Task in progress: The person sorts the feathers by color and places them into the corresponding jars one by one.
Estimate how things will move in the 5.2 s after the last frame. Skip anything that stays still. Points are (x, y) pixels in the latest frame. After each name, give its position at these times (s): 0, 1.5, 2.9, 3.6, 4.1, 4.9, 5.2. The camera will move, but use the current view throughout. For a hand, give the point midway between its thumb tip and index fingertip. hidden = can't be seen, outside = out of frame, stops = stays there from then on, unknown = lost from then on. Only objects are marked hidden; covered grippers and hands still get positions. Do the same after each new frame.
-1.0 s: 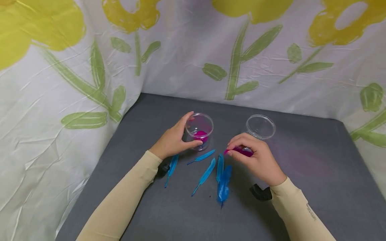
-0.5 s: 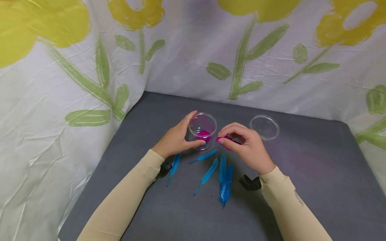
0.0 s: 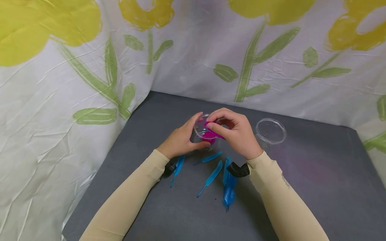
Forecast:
magenta feather: (212, 125) (203, 128) (205, 132) (208, 133) (208, 133) (208, 133) hidden
left hand: (202, 128) (202, 128) (202, 128) (204, 129) (202, 127) (173, 135) (171, 147)
right hand: (205, 124) (195, 118) (203, 128) (240, 136) (276, 129) (269, 127) (264, 129)

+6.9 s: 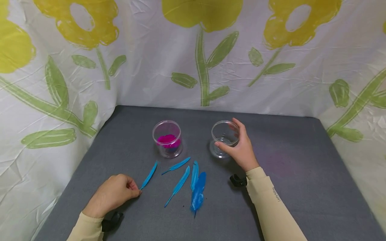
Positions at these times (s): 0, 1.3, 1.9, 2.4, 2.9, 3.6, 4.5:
slim light blue feather: (149, 176) (190, 148) (211, 135) (219, 132) (224, 133) (224, 142) (224, 142)
left hand: (136, 193) (168, 164) (192, 145) (204, 138) (212, 137) (215, 138) (191, 150)

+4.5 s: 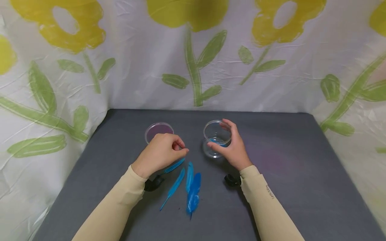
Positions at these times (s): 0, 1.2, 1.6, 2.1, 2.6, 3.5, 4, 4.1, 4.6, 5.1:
short light blue feather: (175, 165) (175, 165) (172, 166) (172, 166) (173, 165) (173, 165) (175, 164) (177, 163) (188, 146) (202, 136)
left hand: (183, 152) (156, 173) (158, 176) (157, 176) (156, 176) (156, 177) (161, 175) (162, 174) (172, 160) (184, 146)

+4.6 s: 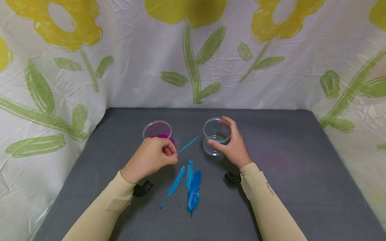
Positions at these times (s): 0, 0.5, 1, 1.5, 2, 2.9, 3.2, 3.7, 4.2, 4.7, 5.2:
short light blue feather: (188, 145) (201, 134) (212, 130) (214, 131) (219, 132) (218, 140) (218, 140) hidden hidden hidden hidden
left hand: (172, 158) (184, 144) (194, 137) (199, 136) (205, 136) (206, 135) (198, 138) (182, 153) (170, 172) (164, 188) (164, 197)

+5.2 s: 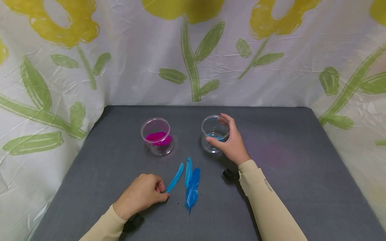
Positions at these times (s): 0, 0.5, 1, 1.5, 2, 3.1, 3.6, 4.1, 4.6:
long light blue feather: (175, 179) (175, 180) (176, 179) (173, 176) (174, 174) (194, 142) (205, 132) (209, 130) (214, 128)
left hand: (162, 195) (161, 198) (160, 197) (159, 194) (160, 189) (179, 157) (188, 146) (193, 139) (201, 132)

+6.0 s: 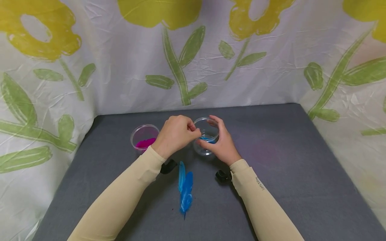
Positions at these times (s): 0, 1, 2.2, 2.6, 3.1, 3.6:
fluffy dark blue feather: (187, 193) (187, 193) (187, 190) (188, 186) (188, 183) (187, 180)
left hand: (193, 134) (178, 165) (179, 207) (182, 211) stops

